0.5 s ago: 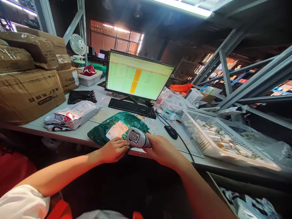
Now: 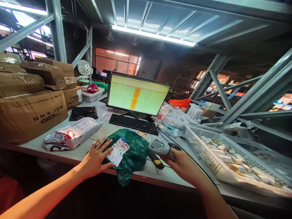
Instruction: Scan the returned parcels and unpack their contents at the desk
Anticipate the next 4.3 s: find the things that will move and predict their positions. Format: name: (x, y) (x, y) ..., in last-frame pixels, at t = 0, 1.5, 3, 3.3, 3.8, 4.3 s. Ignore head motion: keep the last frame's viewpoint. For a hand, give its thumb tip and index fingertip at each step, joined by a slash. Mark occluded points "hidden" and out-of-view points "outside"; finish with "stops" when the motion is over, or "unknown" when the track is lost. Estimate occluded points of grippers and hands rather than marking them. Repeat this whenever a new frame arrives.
green plastic mailer bag: (124, 152) (124, 149) (102, 128) (111, 138) (117, 141) (117, 144)
grey barcode scanner: (162, 150) (165, 141) hidden (170, 154) stops
black and yellow utility knife: (156, 161) (156, 161) (156, 161) (147, 149) (141, 140) (138, 141)
left hand: (112, 160)/(114, 146) (113, 179)/(125, 151) (93, 132)/(92, 130) (100, 134)/(102, 136) (112, 130)/(112, 130) (115, 132)/(114, 133)
right hand: (162, 155)/(162, 156) (163, 147)/(167, 148) (146, 134)/(146, 128) (144, 152)/(145, 145) (139, 142)/(136, 135) (139, 143)/(136, 137)

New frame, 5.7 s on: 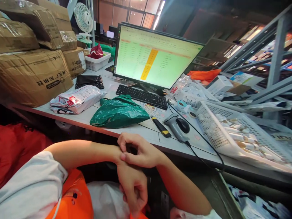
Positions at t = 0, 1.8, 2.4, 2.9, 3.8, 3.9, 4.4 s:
grey barcode scanner: (176, 128) (176, 128) (176, 128) (176, 128) (178, 119) (180, 115) (165, 116)
white inner bag with yellowish contents: hidden (125, 144) (118, 103) (127, 109) (116, 119) (114, 118) (117, 122)
left hand: (126, 216)/(128, 208) (122, 145)/(125, 143) (111, 99)/(112, 99) (119, 106)/(121, 105) (139, 137)/(142, 124) (138, 140)/(141, 127) (137, 129)/(139, 119)
right hand: (123, 159)/(127, 156) (138, 146)/(137, 139) unknown

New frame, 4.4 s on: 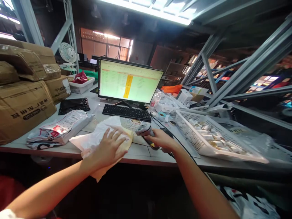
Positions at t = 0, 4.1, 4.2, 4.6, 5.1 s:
grey barcode scanner: (146, 131) (159, 136) (159, 136) (156, 131) (153, 130)
white mailer bag with black print: (59, 130) hidden hidden (119, 120) (113, 140)

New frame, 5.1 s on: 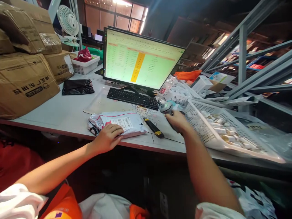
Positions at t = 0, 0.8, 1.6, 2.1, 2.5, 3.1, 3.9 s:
grey barcode scanner: (162, 117) (154, 105) (166, 98) (168, 128) stops
black and yellow utility knife: (154, 128) (154, 128) (154, 128) (154, 128) (148, 120) (121, 106) (148, 123)
white mailer bag with black print: (118, 125) (119, 126) (107, 114) (107, 114) (109, 116) (110, 119) (117, 122)
left hand: (121, 136)/(124, 131) (106, 138)/(113, 128) (91, 105)/(93, 112) (92, 105)/(93, 112) (92, 104)/(96, 112) (91, 105)/(96, 116) (98, 108)/(98, 108)

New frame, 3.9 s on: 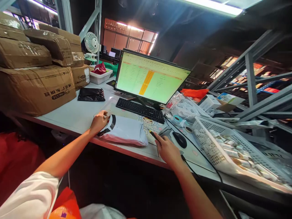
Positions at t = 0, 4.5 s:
black and yellow utility knife: (154, 135) (155, 141)
white mailer bag with black print: (124, 130) outside
right hand: (156, 141)/(154, 134) (165, 132)/(167, 133)

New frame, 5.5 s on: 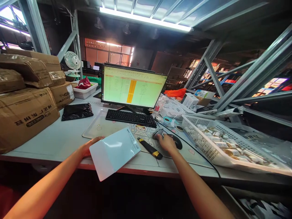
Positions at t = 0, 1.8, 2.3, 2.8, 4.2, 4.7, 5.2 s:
grey barcode scanner: (160, 136) (175, 147) (175, 147) (175, 147) (147, 134) (153, 131) (159, 124)
black plastic parcel: (77, 111) hidden hidden hidden (118, 142) (120, 144) (109, 146)

